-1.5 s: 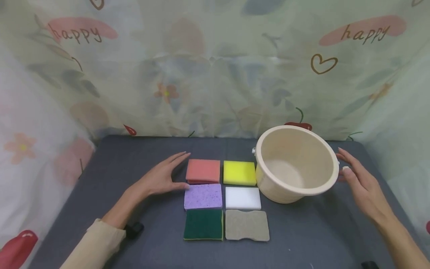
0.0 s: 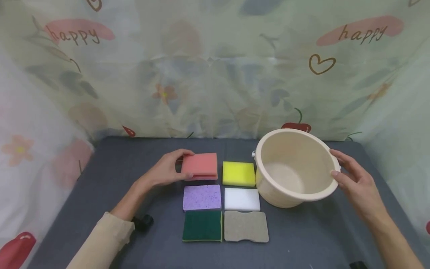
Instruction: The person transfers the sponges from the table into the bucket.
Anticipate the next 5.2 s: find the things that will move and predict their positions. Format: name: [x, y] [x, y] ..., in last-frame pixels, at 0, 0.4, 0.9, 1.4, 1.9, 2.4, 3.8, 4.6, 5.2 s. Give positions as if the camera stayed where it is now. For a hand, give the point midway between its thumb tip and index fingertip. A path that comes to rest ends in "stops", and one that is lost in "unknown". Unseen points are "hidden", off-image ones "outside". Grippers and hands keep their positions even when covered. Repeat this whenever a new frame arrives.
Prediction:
pink sponge: [200, 166] [202, 157] [219, 147] [246, 143] [272, 139] [291, 146] [301, 169] [281, 174] [281, 174]
left hand: [196, 164] [198, 155] [213, 146] [238, 139] [263, 136] [283, 142] [294, 166] [309, 157] [279, 136]

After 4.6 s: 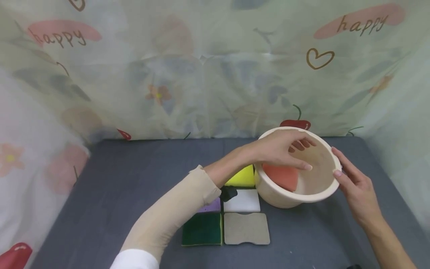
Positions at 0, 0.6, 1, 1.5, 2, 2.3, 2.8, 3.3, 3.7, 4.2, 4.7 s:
purple speckled sponge: [211, 206] [211, 206] [211, 206] [211, 206] [211, 206] [211, 206] [211, 206] [211, 206] [198, 203] [198, 200] [199, 186]
left hand: [308, 156] [276, 136] [251, 142] [220, 159] [205, 179] [198, 187] [191, 195] [192, 198] [194, 198] [193, 193] [193, 182]

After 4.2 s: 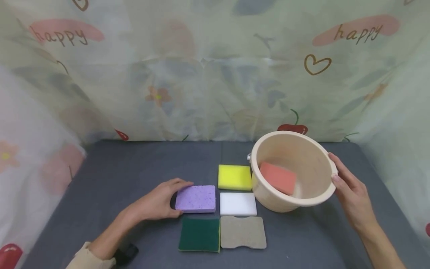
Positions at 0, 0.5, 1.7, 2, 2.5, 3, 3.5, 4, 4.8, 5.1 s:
purple speckled sponge: [196, 199] [197, 184] [220, 157] [231, 149] [251, 138] [271, 144] [286, 153] [293, 164] [299, 174] [298, 176]
left hand: [190, 195] [190, 184] [210, 158] [220, 151] [240, 140] [259, 144] [274, 151] [282, 160] [287, 172] [286, 172]

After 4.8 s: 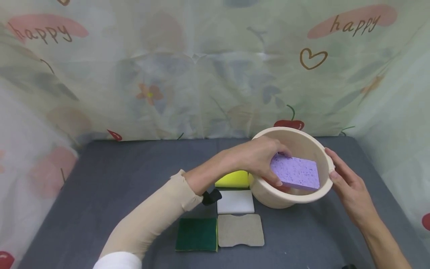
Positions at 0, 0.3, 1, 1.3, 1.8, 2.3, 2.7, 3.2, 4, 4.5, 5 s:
purple speckled sponge: [295, 172] [295, 174] [282, 183] stops
left hand: [284, 170] [282, 170] [279, 173] [283, 168] [275, 158] [258, 173] [226, 186] [212, 199] [203, 224] [201, 231] [202, 230]

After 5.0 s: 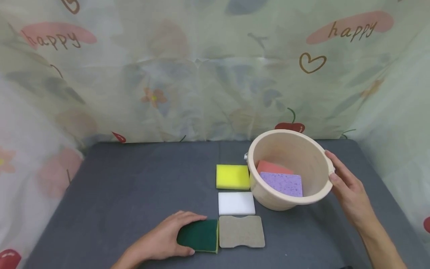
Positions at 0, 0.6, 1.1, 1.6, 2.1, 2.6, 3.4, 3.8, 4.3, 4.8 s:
green and yellow scouring sponge: [198, 235] [197, 224] [201, 206] [210, 190] [222, 173] [236, 163] [255, 146] [269, 143] [282, 145] [288, 147]
left hand: [203, 230] [202, 218] [203, 200] [210, 186] [223, 170] [236, 158] [253, 143] [266, 142] [278, 144] [285, 147]

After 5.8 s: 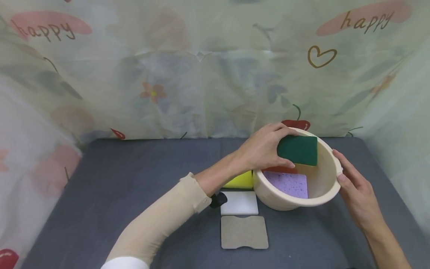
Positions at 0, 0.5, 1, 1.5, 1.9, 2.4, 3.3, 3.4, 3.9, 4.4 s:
green and yellow scouring sponge: [297, 150] [296, 151] [286, 160] stops
left hand: [294, 151] [292, 151] [292, 153] [286, 146] [269, 142] [249, 137] [234, 161] [233, 165] [231, 171] [234, 175]

